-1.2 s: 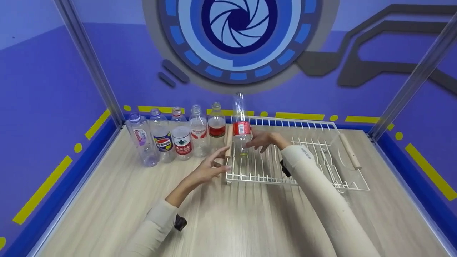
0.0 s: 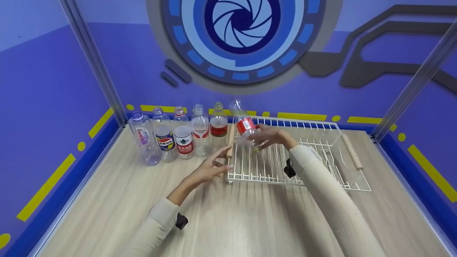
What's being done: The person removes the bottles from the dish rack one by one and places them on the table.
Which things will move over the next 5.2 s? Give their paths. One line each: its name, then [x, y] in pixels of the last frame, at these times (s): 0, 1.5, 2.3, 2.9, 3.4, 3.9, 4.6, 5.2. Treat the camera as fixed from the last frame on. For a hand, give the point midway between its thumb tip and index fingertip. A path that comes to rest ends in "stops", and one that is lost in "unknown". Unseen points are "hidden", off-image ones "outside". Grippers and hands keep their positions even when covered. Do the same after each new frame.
clear Coca-Cola bottle with red label and yellow neck ring: [244, 125] [276, 142] [266, 156] [261, 154] [245, 140] [226, 137] [195, 130] [171, 125]
left hand: [234, 159] [234, 157] [245, 159] [240, 159] [227, 153] [215, 154] [194, 153] [175, 149]
right hand: [252, 138] [301, 141] [291, 151] [296, 152] [314, 147] [338, 144] [355, 150] [355, 153]

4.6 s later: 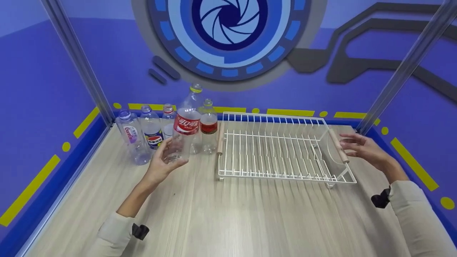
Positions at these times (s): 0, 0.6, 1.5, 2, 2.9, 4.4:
clear Coca-Cola bottle with red label and yellow neck ring: [185, 127] [160, 123] [125, 130] [112, 133] [102, 141] [112, 145]
left hand: [184, 151] [164, 147] [146, 149] [133, 151] [119, 154] [122, 161]

